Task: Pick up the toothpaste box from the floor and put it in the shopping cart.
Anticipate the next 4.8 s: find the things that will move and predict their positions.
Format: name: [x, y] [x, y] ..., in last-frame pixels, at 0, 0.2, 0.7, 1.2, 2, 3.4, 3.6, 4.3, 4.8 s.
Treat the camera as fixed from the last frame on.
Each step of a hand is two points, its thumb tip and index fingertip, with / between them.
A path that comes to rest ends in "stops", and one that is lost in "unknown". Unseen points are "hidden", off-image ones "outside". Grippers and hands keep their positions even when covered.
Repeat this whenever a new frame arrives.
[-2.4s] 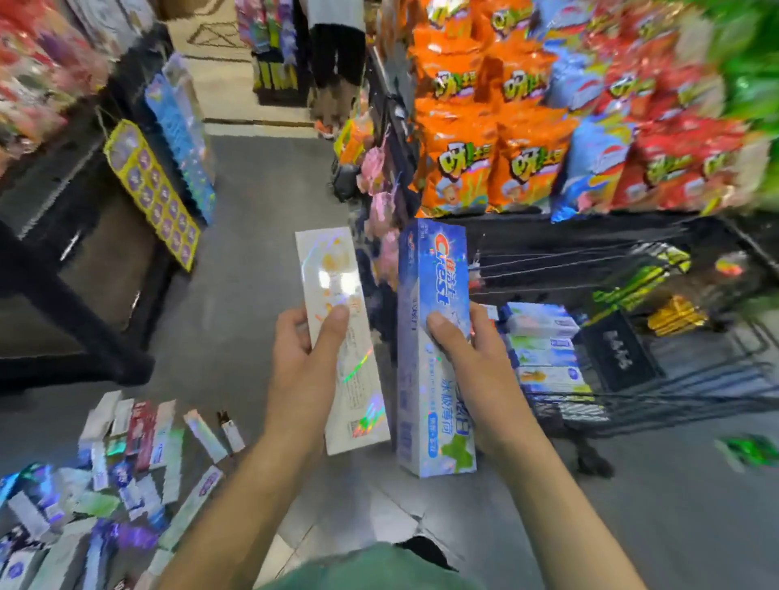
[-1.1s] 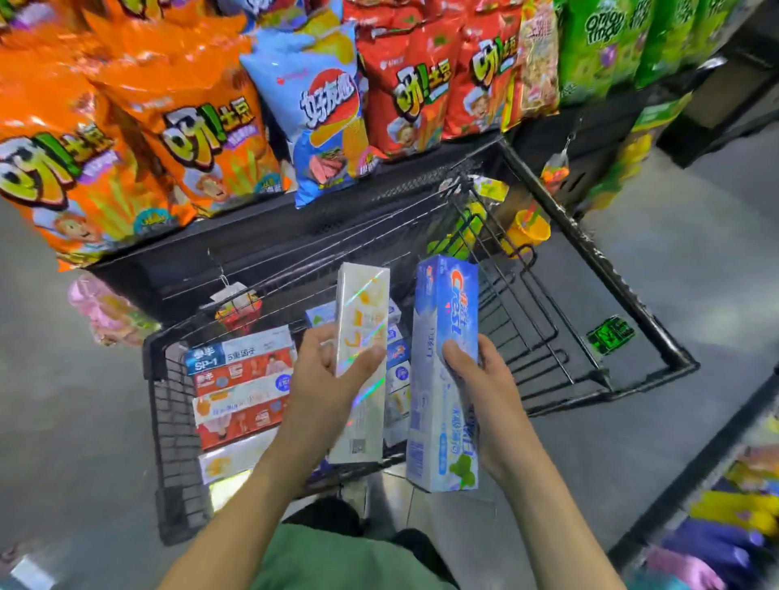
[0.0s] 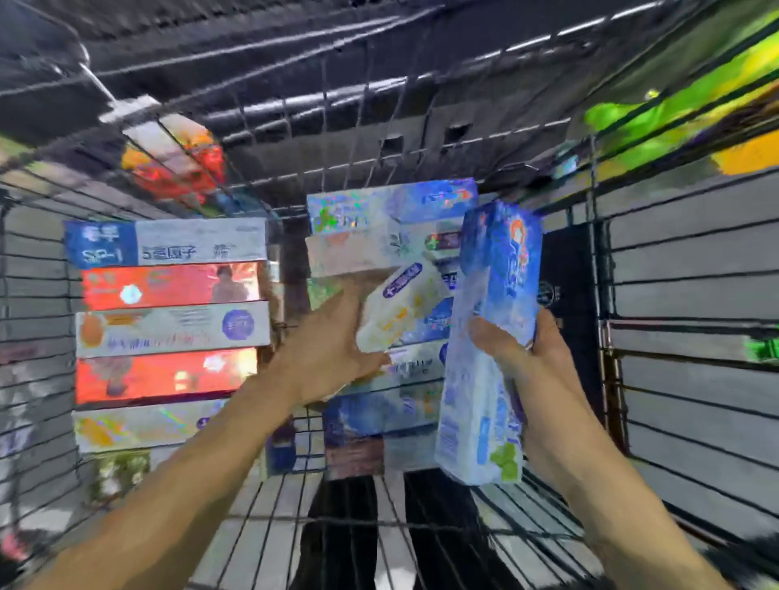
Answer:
white and yellow toothpaste box: [383, 319] [399, 311] [405, 292] [401, 295] [374, 300] [374, 300] hidden hidden hidden
blue Crest toothpaste box: [491, 343] [500, 337] [504, 338] [517, 334] [470, 346] [326, 486] [326, 486] hidden hidden
left hand: [389, 362]/[379, 299] [385, 347]/[392, 284] [391, 308]/[394, 273] [390, 299]/[387, 277] [368, 312]/[348, 258] outside unknown
right hand: [474, 333]/[483, 303] [477, 333]/[489, 303] [481, 333]/[496, 300] [489, 331]/[508, 298] [435, 360]/[467, 324] outside/[86, 253] unknown

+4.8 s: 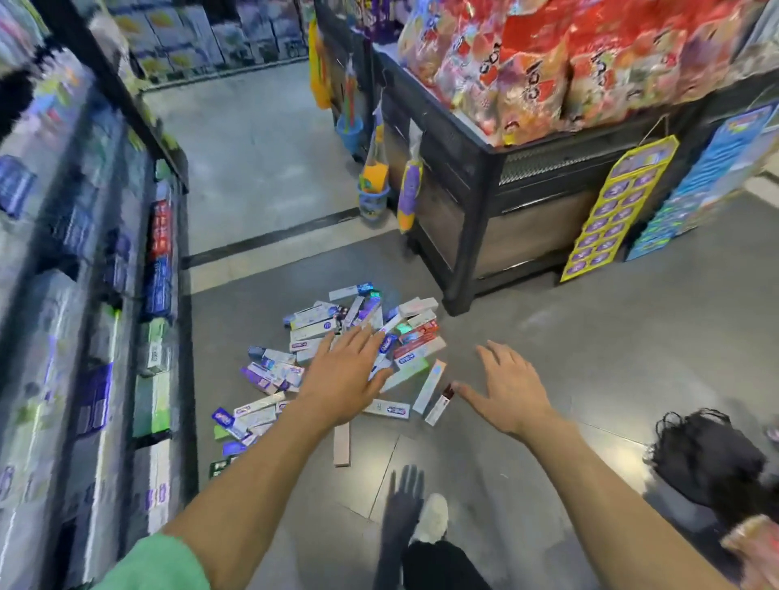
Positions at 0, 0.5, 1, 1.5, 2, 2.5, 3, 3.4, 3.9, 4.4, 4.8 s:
pale pink toothpaste box: [428, 386] [428, 386] [428, 386] [428, 386] [430, 385] [417, 377] [424, 379] [454, 350] [517, 272] [522, 267] [624, 562]
maroon and white SP-4 toothpaste box: [439, 405] [439, 405] [439, 405] [439, 405] [439, 405] [441, 404] [450, 388] [481, 361] [570, 291] [582, 322] outside
left hand: [390, 362]/[383, 325] [428, 311]/[423, 292] [426, 384]/[421, 375] [427, 391]/[422, 381] [433, 390]/[426, 381] [417, 376]/[420, 375] [425, 374]/[426, 377] [453, 344]/[451, 338] [524, 262]/[518, 241] [539, 248]/[548, 217] [681, 566]/[722, 501]
right hand: [451, 380]/[477, 345] [481, 329]/[501, 313] [446, 391]/[463, 385] [444, 404]/[459, 395] [443, 406]/[456, 400] [432, 400]/[445, 403] [451, 390]/[449, 389] [485, 360]/[488, 349] [568, 287]/[587, 273] [580, 311]/[634, 294] outside

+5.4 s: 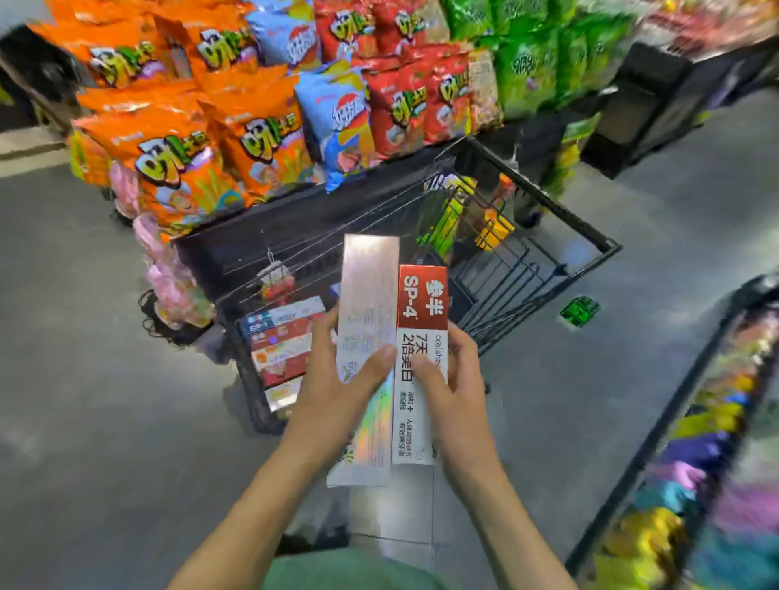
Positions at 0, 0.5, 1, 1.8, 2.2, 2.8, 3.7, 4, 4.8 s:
pale pink toothpaste box: [365, 360] [402, 329] [401, 310] [403, 352] [397, 357] [398, 357] [398, 357] [398, 357] hidden
maroon and white SP-4 toothpaste box: [421, 362] [458, 307] [463, 264] [474, 276] [473, 279] [459, 292] [412, 346] [411, 346] [410, 327]
left hand: [395, 349]/[358, 306] [447, 300]/[412, 276] [419, 289]/[411, 264] [417, 332]/[400, 311] [405, 346]/[393, 322] [407, 324]/[388, 316] [370, 348]/[352, 334] [371, 348]/[353, 335] [230, 403]/[183, 412]
right hand: [410, 356]/[430, 323] [452, 305]/[462, 283] [445, 268]/[464, 250] [464, 284]/[470, 258] [463, 287]/[469, 263] [452, 304]/[451, 277] [426, 343]/[403, 335] [424, 347]/[409, 336] [277, 345]/[268, 325]

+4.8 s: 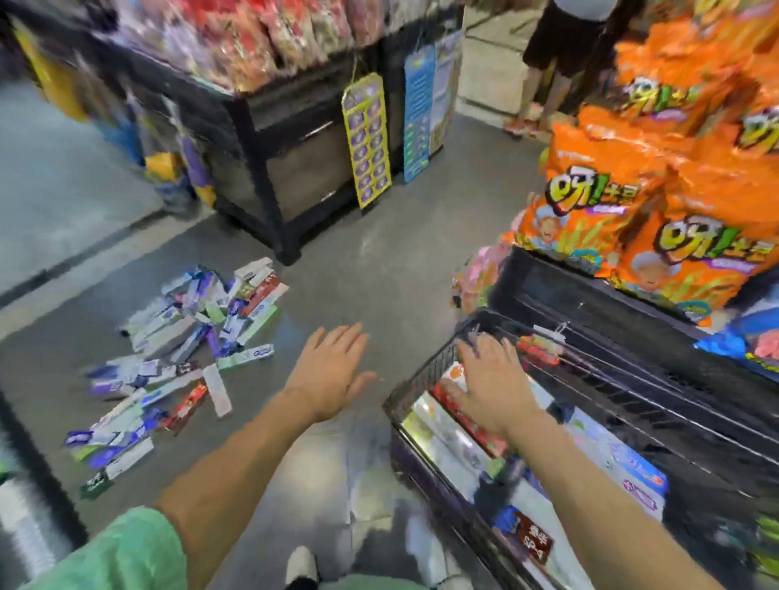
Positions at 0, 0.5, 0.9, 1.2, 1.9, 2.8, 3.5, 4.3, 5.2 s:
pale pink toothpaste box: [218, 389] [218, 389] [218, 389] [218, 389] [218, 389] [218, 389] [218, 390] [185, 354] outside
green and white floral toothpaste box: [245, 356] [245, 356] [245, 356] [245, 356] [245, 356] [245, 363] [243, 368] [210, 349] [40, 183]
left hand: [376, 370]/[363, 337] [67, 376]/[46, 347] [12, 358]/outside [41, 288]/[25, 276] [154, 340]/[148, 337] [203, 376]/[194, 367] [223, 382]/[210, 388] [194, 351]/[185, 353] outside
right hand: [446, 384]/[468, 364] [97, 329]/[144, 288] [85, 298]/[109, 267] [95, 252]/[130, 240] [187, 325]/[207, 314] [244, 372]/[252, 359] [235, 376]/[243, 366] [205, 352]/[210, 347] [26, 189]/[44, 170]

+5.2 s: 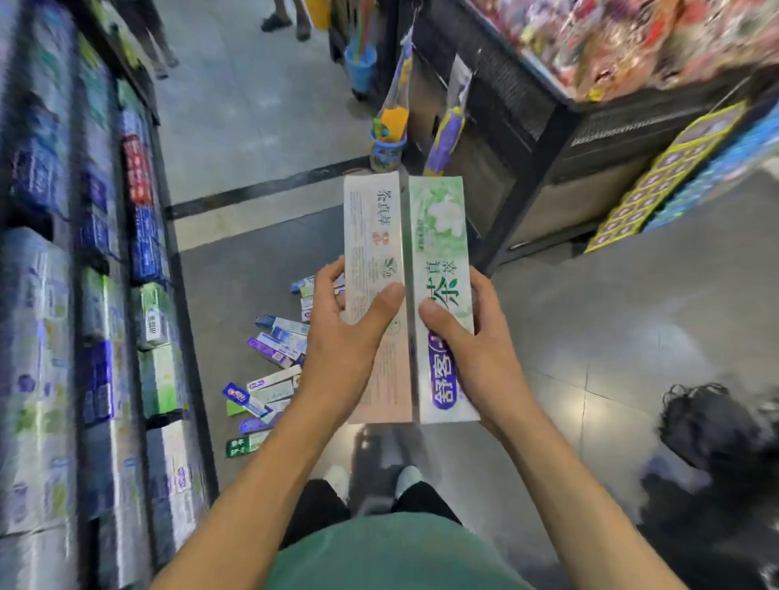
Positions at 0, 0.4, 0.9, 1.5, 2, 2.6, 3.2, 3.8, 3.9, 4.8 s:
pale pink toothpaste box: [377, 298] [469, 345] outside hidden outside outside outside outside stops
green and white floral toothpaste box: [443, 299] [562, 386] outside hidden outside outside outside outside outside outside
left hand: [399, 286]/[363, 262] [510, 341]/[475, 289] outside unknown
right hand: [425, 307]/[445, 267] [534, 386]/[583, 344] outside unknown

